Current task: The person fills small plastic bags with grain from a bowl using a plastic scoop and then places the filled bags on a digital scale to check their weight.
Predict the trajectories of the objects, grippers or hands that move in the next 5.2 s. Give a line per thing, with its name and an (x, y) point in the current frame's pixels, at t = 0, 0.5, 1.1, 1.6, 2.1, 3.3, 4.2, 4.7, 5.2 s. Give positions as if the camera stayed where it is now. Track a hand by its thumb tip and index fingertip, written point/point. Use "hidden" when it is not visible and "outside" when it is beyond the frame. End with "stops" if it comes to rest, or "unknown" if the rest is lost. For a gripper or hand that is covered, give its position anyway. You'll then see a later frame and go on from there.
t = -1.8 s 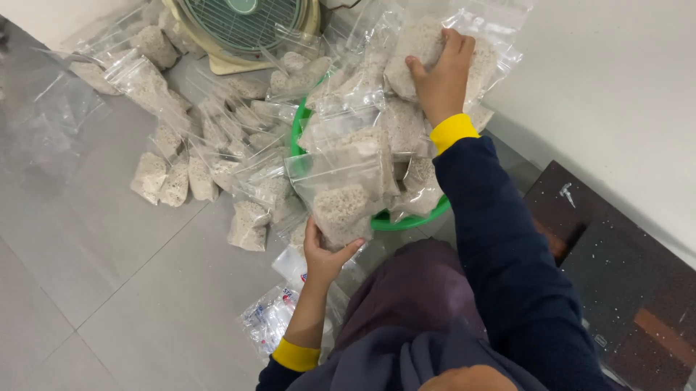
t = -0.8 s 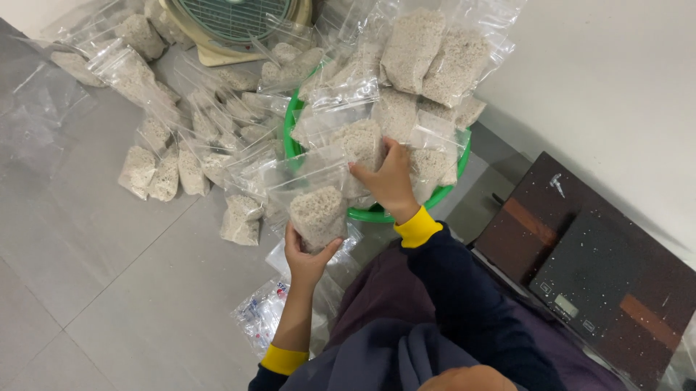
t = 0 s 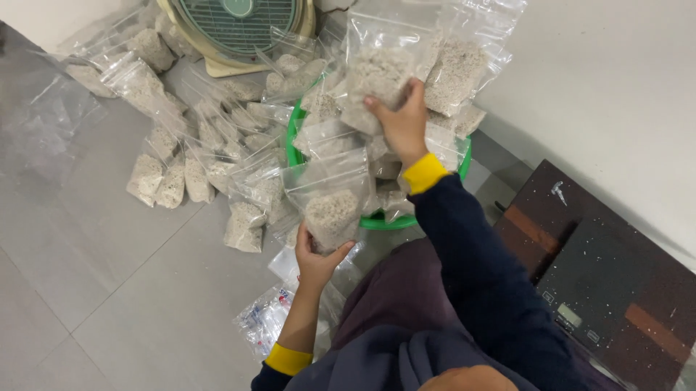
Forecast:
clear zip bag filled with grain: (331, 206) (338, 177) (332, 173) (334, 171) (372, 111) (358, 123) (381, 88) (382, 71) (384, 87)
clear zip bag filled with grain: (446, 152) (446, 152) (446, 152) (429, 165) (433, 172) (442, 93) (442, 84) (432, 84) (433, 93)
left hand: (355, 244)/(315, 212) (358, 219)/(318, 188) (360, 213)/(315, 182) (357, 214)/(312, 183) (381, 160)/(340, 119) (374, 171)/(334, 133) (392, 133)/(345, 91) (395, 99)/(356, 65) (390, 105)/(361, 62)
right hand: (361, 97)/(404, 77) (369, 70)/(398, 58) (391, 115)/(396, 90) (414, 189)/(453, 171) (409, 188)/(445, 170) (418, 137)/(459, 106) (409, 137)/(437, 89) (397, 127)/(407, 88) (414, 150)/(418, 97)

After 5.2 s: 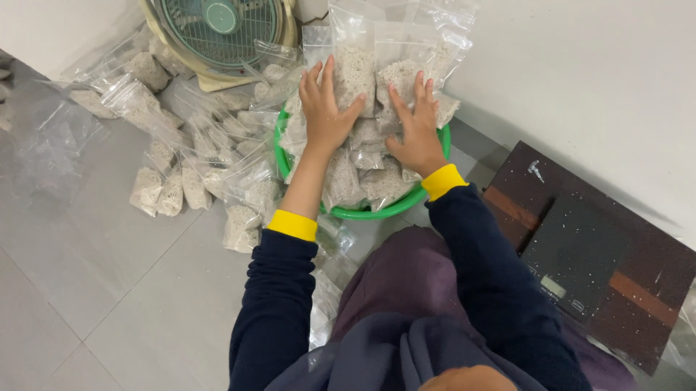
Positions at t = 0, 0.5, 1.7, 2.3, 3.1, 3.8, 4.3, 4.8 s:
small clear zip bag: hidden hidden (318, 296) (325, 294) (322, 301) (344, 298) (483, 310) (558, 350)
left hand: (363, 95)/(332, 58) (339, 163)/(337, 144) (311, 324)/(286, 300) (308, 325)/(285, 300) (309, 311)/(306, 305) (350, 299)/(344, 288) (499, 325)/(492, 300) (575, 381)/(564, 335)
right hand: (391, 137)/(388, 86) (366, 184)/(356, 162) (329, 298)/(321, 272) (331, 287)/(331, 280) (325, 298)/(325, 291) (353, 287)/(351, 279) (504, 302)/(491, 288) (574, 343)/(559, 324)

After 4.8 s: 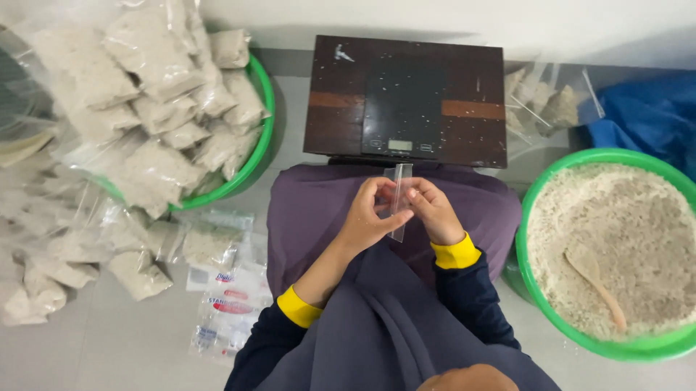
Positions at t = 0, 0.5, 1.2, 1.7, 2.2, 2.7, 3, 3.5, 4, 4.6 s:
small clear zip bag: (398, 201) (400, 198) (394, 196) (391, 192) (393, 200) (398, 208) (391, 207) (393, 207) (400, 215) (396, 213)
left hand: (412, 217)/(394, 187) (413, 212)/(396, 184) (394, 205)/(387, 184) (397, 216)/(395, 187) (386, 211)/(393, 167) (406, 227)/(405, 179) (414, 252)/(400, 177) (402, 238)/(388, 172) (405, 245)/(402, 182) (404, 242)/(404, 184)
right hand: (408, 187)/(397, 180) (408, 187)/(402, 180) (400, 187)/(395, 180) (400, 205)/(401, 184) (403, 202)/(398, 185) (405, 200)/(402, 185) (400, 199)/(399, 184) (401, 206)/(408, 198) (395, 227)/(396, 206) (391, 231)/(396, 196)

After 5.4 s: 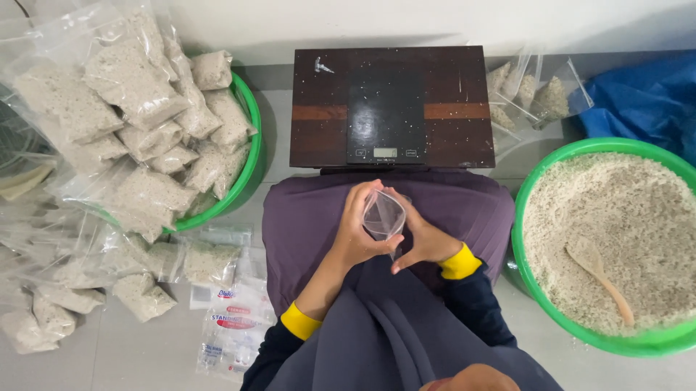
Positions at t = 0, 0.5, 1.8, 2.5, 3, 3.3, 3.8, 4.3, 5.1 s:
small clear zip bag: (384, 217) (383, 217) (398, 214) (396, 225) (399, 225) (416, 230) (415, 216) (408, 217) (398, 215)
left hand: (405, 239)/(380, 183) (401, 242)/(378, 184) (407, 245)/(390, 186) (410, 257)/(401, 191) (409, 251)/(399, 193) (427, 265)/(435, 212) (408, 245)/(413, 243) (404, 232)/(404, 231) (404, 237)/(401, 236)
right hand: (390, 274)/(388, 188) (383, 274)/(375, 193) (414, 225)/(408, 214) (393, 235)/(393, 208) (403, 229)/(405, 223) (412, 243)/(413, 220) (419, 243)/(414, 221) (418, 231)/(407, 212) (419, 229)/(407, 218)

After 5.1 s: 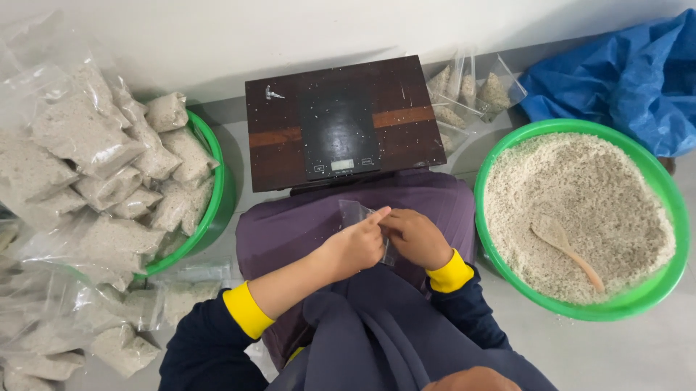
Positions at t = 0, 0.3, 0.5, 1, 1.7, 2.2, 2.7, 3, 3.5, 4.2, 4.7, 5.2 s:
small clear zip bag: (367, 225) (357, 223) (377, 212) (402, 223) (503, 215) (536, 197) (530, 209) (531, 213) (530, 216) (534, 215) (538, 223) (544, 225)
beige plastic scoop: (563, 247) (563, 247) (563, 247) (563, 247) (563, 247) (554, 239) (554, 238) (588, 229) (564, 210) (564, 235) (590, 230) (576, 224)
left hand: (374, 244)/(373, 244) (378, 239)/(376, 239) (385, 249)/(403, 218) (419, 259)/(408, 184) (524, 252)/(520, 183) (547, 224)/(541, 170) (537, 239)/(542, 182) (537, 240)/(544, 184) (536, 239)/(544, 189) (537, 242)/(546, 188) (540, 252)/(551, 191) (544, 249)/(556, 185)
right hand: (390, 235)/(377, 226) (388, 231)/(379, 220) (389, 224)/(387, 203) (405, 226)/(404, 209) (465, 257)/(499, 198) (567, 271)/(577, 271) (570, 257)/(569, 258) (602, 242)/(602, 247) (565, 226)/(566, 232) (577, 254)/(576, 251) (615, 254)/(615, 246) (588, 250)/(587, 245)

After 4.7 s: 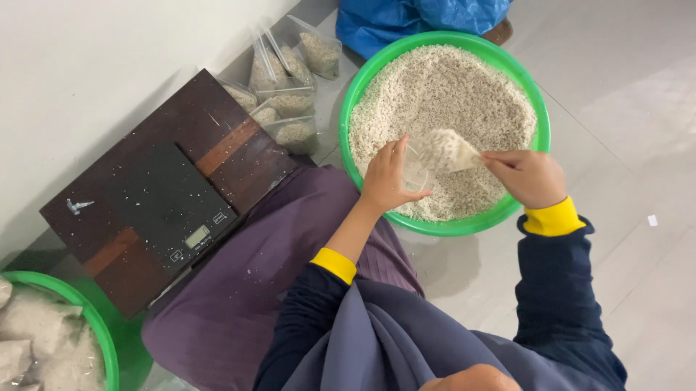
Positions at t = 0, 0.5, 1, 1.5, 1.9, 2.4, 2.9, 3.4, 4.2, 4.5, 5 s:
beige plastic scoop: (457, 153) (439, 158) (474, 134) (502, 121) (445, 158) (463, 154) (453, 146) (451, 153) (501, 129) (461, 160) (460, 163)
left hand: (432, 193)/(407, 135) (434, 186)/(408, 127) (422, 178)/(399, 135) (423, 181)/(402, 135) (422, 182)/(403, 136) stops
right hand: (486, 162)/(485, 151) (462, 174)/(461, 167) (503, 164)/(504, 149) (513, 146)/(518, 133) (460, 171)/(461, 165) (488, 177)/(490, 166) (481, 175)/(484, 159) (482, 178)/(478, 163) (516, 156)/(518, 143) (470, 174)/(471, 166) (476, 180)/(478, 174)

